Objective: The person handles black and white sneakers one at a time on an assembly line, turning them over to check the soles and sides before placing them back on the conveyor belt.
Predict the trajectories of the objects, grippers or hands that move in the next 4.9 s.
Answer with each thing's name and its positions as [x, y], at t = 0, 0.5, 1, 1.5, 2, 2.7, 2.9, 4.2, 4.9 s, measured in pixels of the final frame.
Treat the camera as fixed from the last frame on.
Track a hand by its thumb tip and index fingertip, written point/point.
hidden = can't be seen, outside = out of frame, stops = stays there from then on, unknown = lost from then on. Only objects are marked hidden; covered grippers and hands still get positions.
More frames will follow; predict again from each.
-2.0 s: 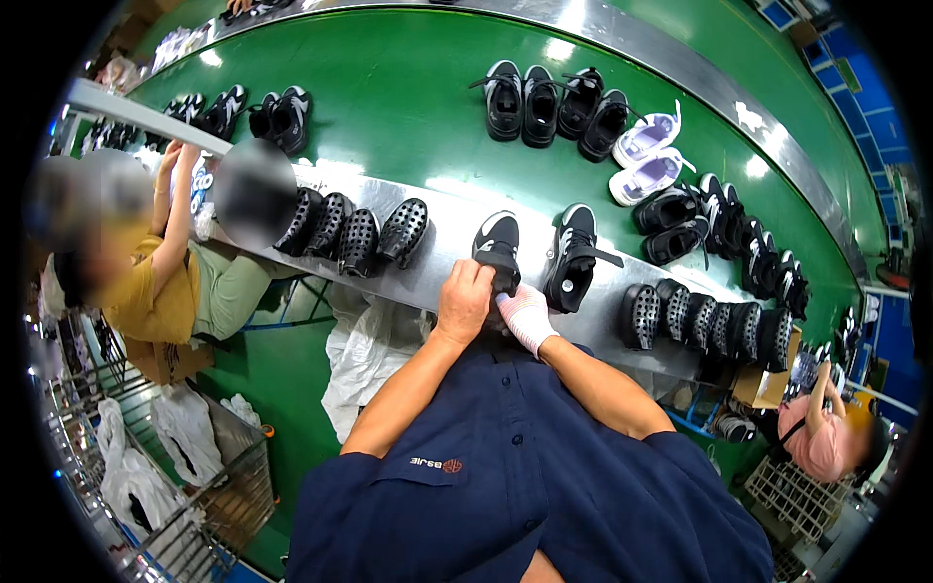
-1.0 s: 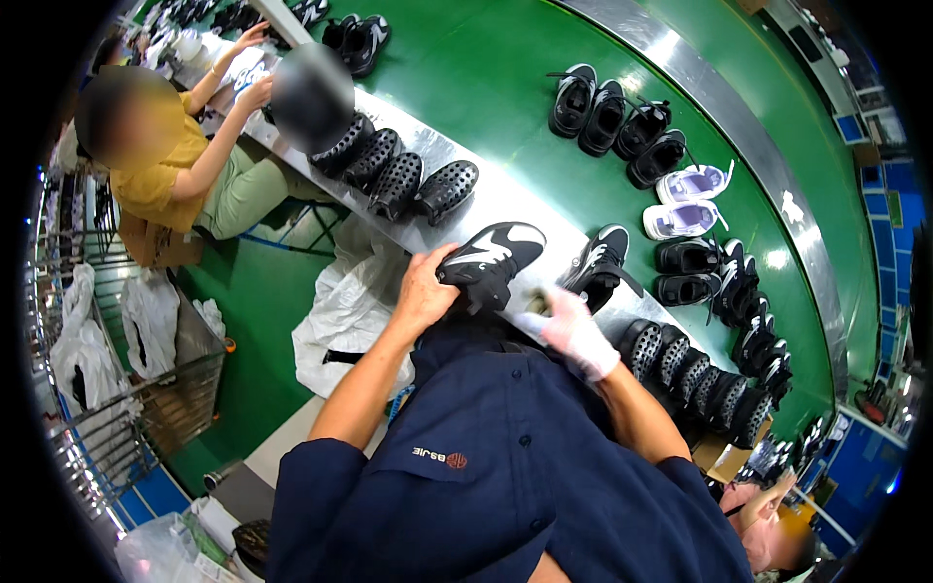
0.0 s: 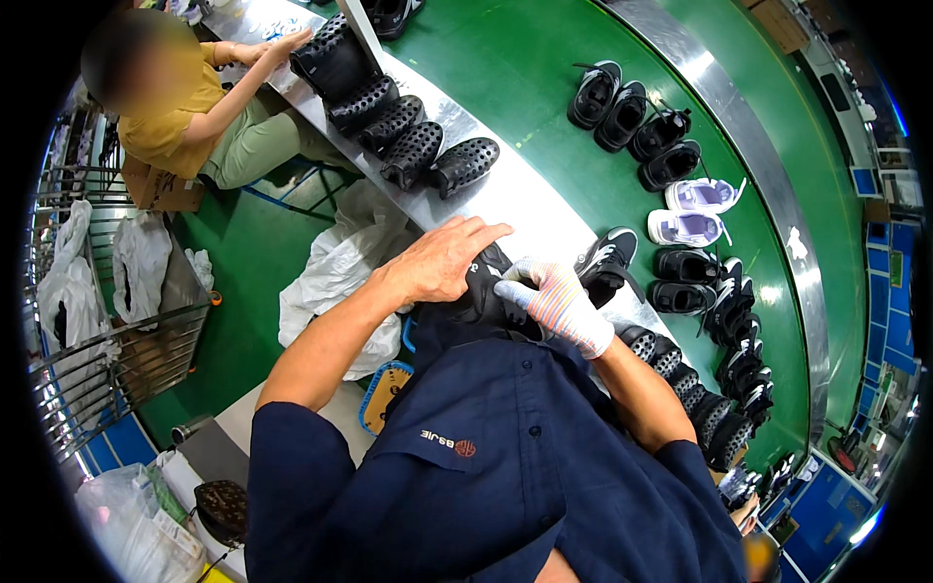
black and white sneaker: [484, 284] [496, 240] [500, 209] [493, 218] stops
black and white sneaker: [606, 264] [606, 264] [606, 264] [633, 286] [624, 286] [605, 271] [608, 275] [610, 281] [601, 274]
left hand: [461, 272]/[509, 234] [462, 261]/[457, 221] [486, 239]/[488, 228] [553, 283]/[552, 276] [584, 300]/[562, 292] [558, 278]/[541, 274] stops
right hand: [500, 287]/[503, 290] [525, 259]/[529, 260] [489, 250]/[502, 264] [600, 314]/[603, 319] [564, 293]/[569, 304] [546, 290]/[541, 293] [547, 288]/[543, 290] [597, 287]/[589, 293] [565, 294]/[557, 298]

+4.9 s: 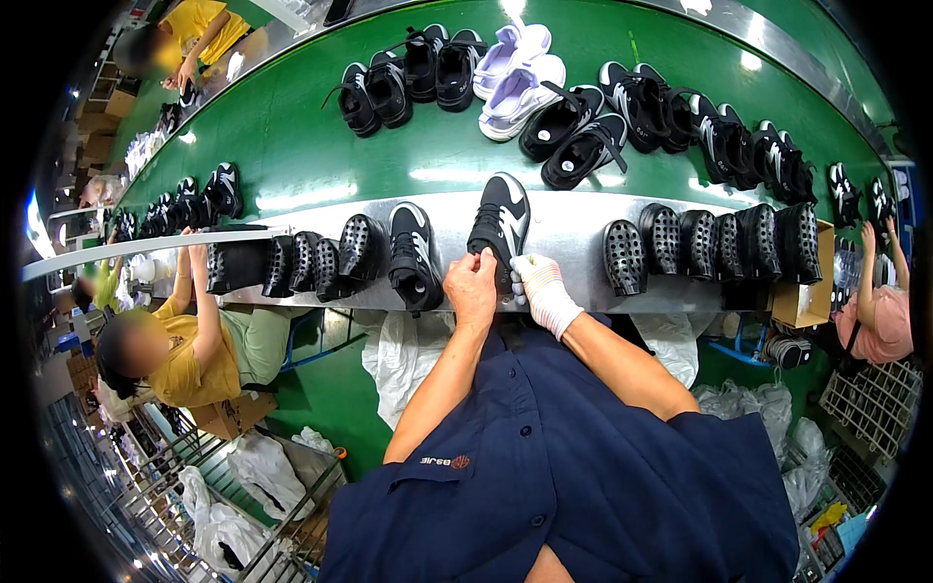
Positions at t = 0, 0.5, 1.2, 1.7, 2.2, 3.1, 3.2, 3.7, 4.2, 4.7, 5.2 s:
black and white sneaker: [414, 257] [414, 257] [414, 257] [414, 257] [415, 252] [285, 169] [265, 170] [253, 160] stops
black and white sneaker: [499, 226] [501, 227] [506, 227] [511, 222] [503, 233] [327, 165] [303, 164] [287, 159] stops
black and white strap sneaker: [359, 101] [359, 101] [359, 101] [359, 101] [359, 101] [359, 101] [359, 101] [359, 101] [359, 101] [312, 84] [326, 93]
black and white strap sneaker: [389, 90] [389, 90] [389, 90] [389, 90] [389, 90] [389, 90] [389, 90] [389, 90] [389, 90] [336, 72] [354, 85]
black and white strap sneaker: [423, 64] [423, 64] [423, 64] [423, 64] [423, 64] [423, 64] [423, 64] [423, 64] [423, 64] [423, 64] [391, 112]
black and white strap sneaker: [458, 71] [458, 71] [458, 71] [458, 71] [458, 71] [458, 71] [458, 71] [458, 71] [423, 57] [451, 90] [490, 90]
pair of white and lilac sneakers: [518, 82] [518, 82] [518, 82] [518, 82] [518, 82] [518, 82] [518, 82] [464, 58] [551, 46] stops
pair of black strap sneakers: [573, 137] [573, 137] [573, 137] [573, 137] [573, 137] [563, 111] [573, 103] [586, 114] stops
left hand: [489, 251]/[483, 260] [490, 252]/[484, 260] [501, 253]/[494, 261] [498, 265]/[493, 256] [440, 310]/[437, 294] [340, 210]/[326, 203] [311, 204]/[300, 196] [368, 146]/[363, 125] [427, 116]/[426, 95] [378, 140]/[368, 114] [370, 138]/[366, 121]
right hand: [512, 258]/[510, 266] [521, 255]/[522, 266] [522, 260]/[520, 268] [517, 264]/[536, 258] [515, 260]/[530, 260] [542, 148]/[560, 149] [564, 141]/[582, 143] [460, 129]/[485, 90] [553, 84]/[558, 82] [451, 168]/[448, 122] [417, 173]/[417, 150]

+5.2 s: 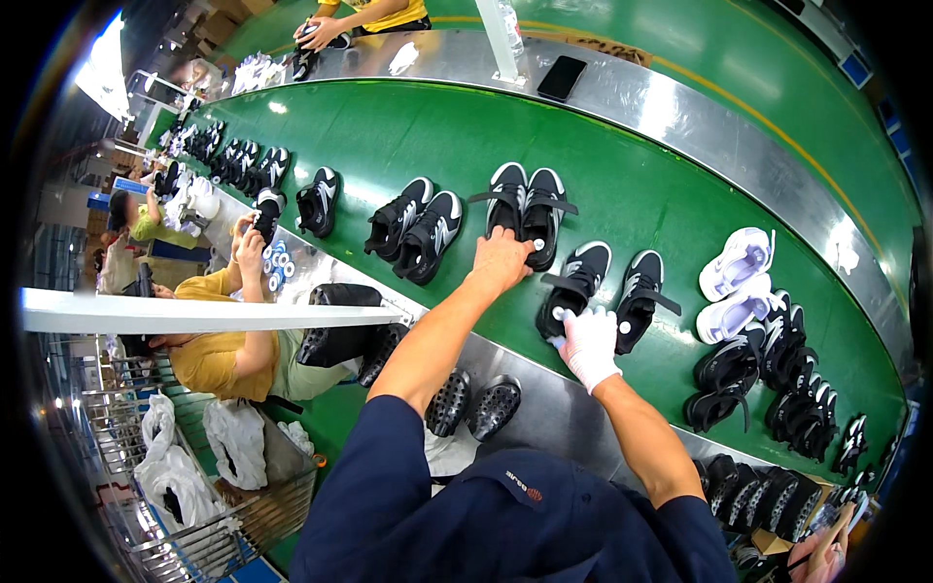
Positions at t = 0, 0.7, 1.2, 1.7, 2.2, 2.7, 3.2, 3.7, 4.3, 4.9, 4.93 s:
black and white sneaker: [429, 236] [429, 236] [429, 236] [445, 237] [587, 490] [601, 530] [607, 520] [605, 459] [426, 216] [406, 255] [406, 255]
black and white strap sneaker: [504, 200] [575, 405] [587, 418] [587, 418] [587, 418] [587, 418] [587, 418] [587, 418] [587, 418] [596, 414] [600, 419]
black and white strap sneaker: [542, 217] [616, 437] [642, 437] [642, 437] [642, 437] [642, 437] [642, 437] [642, 437] [642, 437] [630, 468] [635, 467]
black and white strap sneaker: [574, 287] [634, 319] stops
left hand: [525, 274]/[528, 249] [595, 478]/[589, 460] [453, 298]/[451, 291] [448, 265]/[436, 270] [569, 492]/[553, 492] [584, 520]/[578, 506] [585, 510]/[585, 498] [565, 472]/[551, 451] [436, 249]/[421, 238] [559, 463]/[563, 452] [561, 463]/[566, 454]
right hand: [559, 344]/[568, 318] [613, 482]/[612, 467] outside [617, 444]/[619, 441] [594, 507]/[596, 492] [643, 506]/[649, 500] [594, 533]/[601, 523] [659, 503]/[661, 489] [652, 500]/[652, 492] [606, 467]/[616, 470] [608, 463]/[615, 466]

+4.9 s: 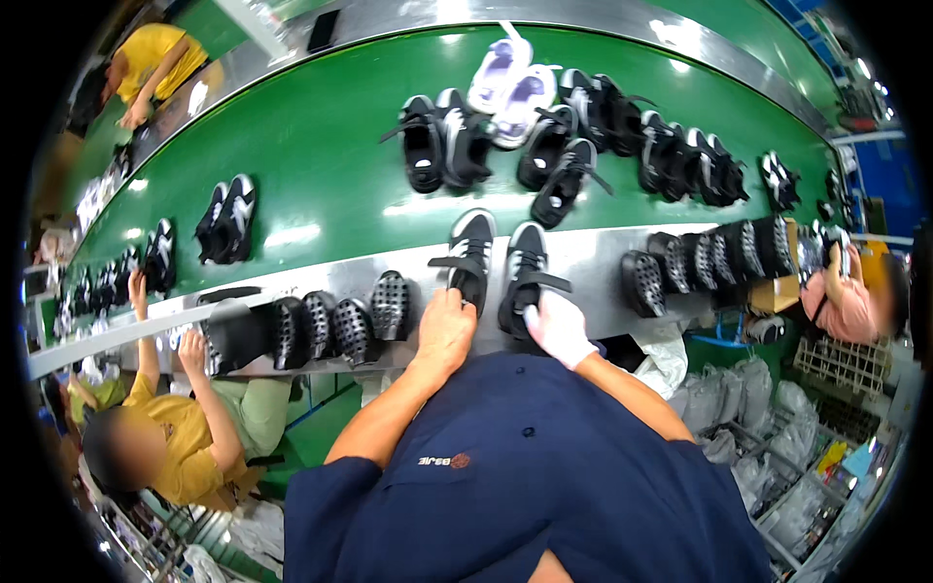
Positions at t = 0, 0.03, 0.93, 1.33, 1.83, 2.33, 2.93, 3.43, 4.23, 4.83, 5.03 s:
black and white strap sneaker: [468, 259] [475, 262] [484, 275] [484, 275] [484, 275] [484, 275] [484, 275] [484, 275] [484, 285] [497, 284] [497, 284]
black and white strap sneaker: [523, 277] [527, 274] [550, 271] [550, 271] [525, 266] [529, 265] [561, 249] [552, 253] [550, 272] [553, 259] [563, 265]
black perforated shoe insert: [643, 283] [643, 283] [634, 283] [585, 300] [541, 315] [584, 325] hidden hidden hidden hidden hidden
left hand: [473, 327]/[469, 315] [476, 328]/[473, 316] [636, 296]/[620, 260] [590, 289]/[585, 261] [519, 273]/[519, 253] [530, 303]/[529, 289] [557, 282]/[548, 279] [570, 277]/[564, 262] [515, 330]/[486, 315] [380, 357]/[352, 357] [420, 362]/[387, 358]
right hand: [521, 305]/[536, 305] [520, 302]/[533, 302] [652, 327]/[664, 311] [590, 335]/[606, 320] [561, 337]/[581, 329] [584, 338]/[603, 335] [574, 302]/[581, 302] [565, 302]/[570, 288] [563, 292]/[575, 292] [528, 319]/[534, 304] [485, 342]/[489, 309]

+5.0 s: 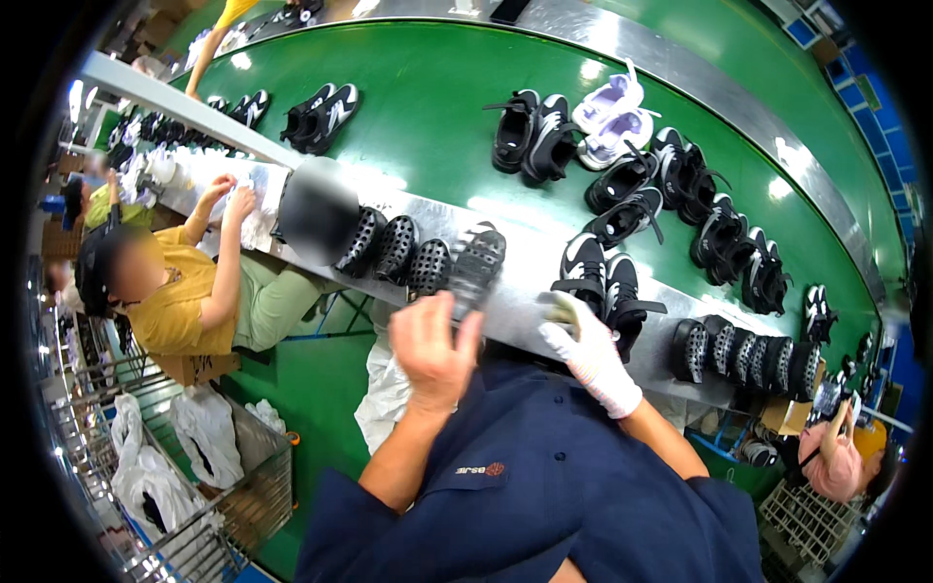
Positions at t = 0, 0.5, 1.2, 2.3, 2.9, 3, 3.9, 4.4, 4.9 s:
black and white strap sneaker: [582, 274] [589, 281] [582, 290] [580, 288] [596, 292] [586, 291] [399, 103] [373, 137] [373, 137]
black and white strap sneaker: [621, 302] [621, 302] [621, 302] [621, 302] [621, 302] [621, 301] [421, 115] [403, 138] [403, 138]
pair of black and white sneakers: [682, 175] [682, 175] [682, 175] [682, 175] [682, 175] [682, 175] [682, 175] [670, 161] [752, 211]
pair of black and white sneakers: [722, 238] [722, 238] [722, 238] [722, 238] [722, 238] [722, 238] [757, 250] [781, 237] [781, 237]
black perforated shoe insert: [475, 270] [575, 363] [598, 344] hidden hidden hidden hidden hidden hidden
left hand: [475, 318]/[449, 298] [589, 321]/[585, 314] [589, 310]/[586, 303] [570, 320]/[572, 271] [586, 363]/[607, 339] [589, 372]/[608, 336] [418, 149]/[402, 135] [427, 172]/[416, 157] [587, 226]/[600, 225]
right hand: [543, 327]/[555, 302] [568, 386]/[602, 363] [610, 365]/[626, 366] [585, 327]/[602, 321] [648, 329]/[665, 330] [617, 331]/[625, 326] [741, 271]/[744, 276] [652, 203]/[662, 192] [748, 234]/[765, 227]

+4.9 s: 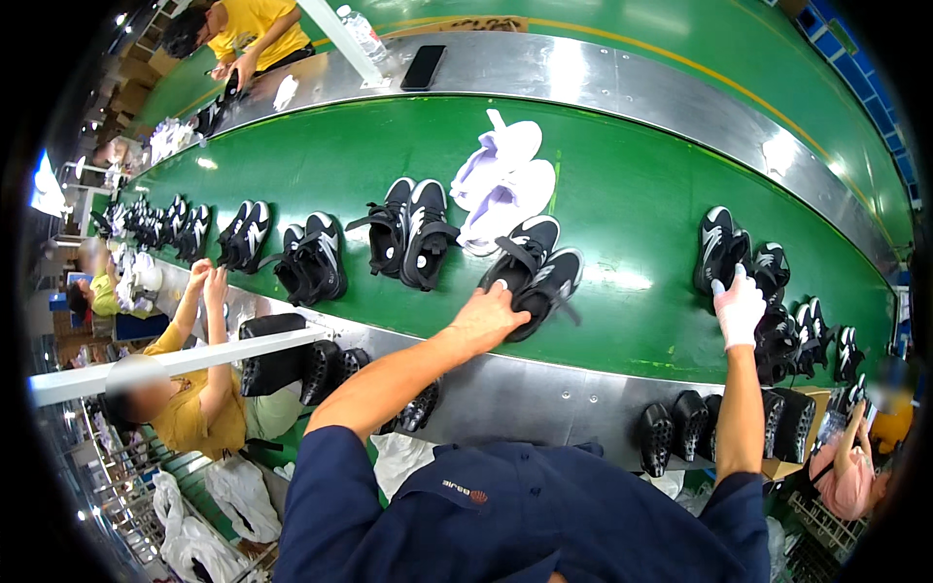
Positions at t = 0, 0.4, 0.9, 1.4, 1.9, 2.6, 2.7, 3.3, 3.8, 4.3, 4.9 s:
black and white strap sneaker: [391, 227] [391, 227] [391, 226] [387, 225] [371, 253] [516, 377] stops
black and white strap sneaker: [426, 235] [426, 235] [429, 229] [421, 235] [407, 247] [559, 387] [560, 385] [559, 427] [589, 402] [592, 414] [606, 415]
pair of white and lilac sneakers: [503, 187] [503, 187] [503, 185] [506, 178] [519, 218] [599, 262] stops
pair of black strap sneakers: [534, 277] [641, 273] [648, 277] stops
black perforated shoe insert: [656, 437] [656, 437] [656, 437] [656, 437] [656, 437] [656, 437] [656, 437] [656, 437] [656, 437] [656, 437] [683, 459]
left hand: [506, 323]/[524, 316] [614, 311]/[605, 304] [421, 288]/[419, 272] [414, 292]/[409, 276] [409, 300]/[397, 290] [551, 444]/[541, 424] [548, 446]/[536, 426] [561, 387]/[541, 385] [569, 412]/[572, 408] [585, 414]/[585, 402] [653, 460]/[670, 427]
right hand: [717, 283]/[740, 269] [665, 309]/[672, 294] [489, 235]/[480, 196] [448, 206]/[456, 193] [512, 244]/[509, 236] [551, 411]/[570, 391] [560, 413]/[577, 397] [576, 425]/[584, 421] [590, 431]/[599, 421] [660, 459]/[678, 453] [670, 482]/[689, 478]

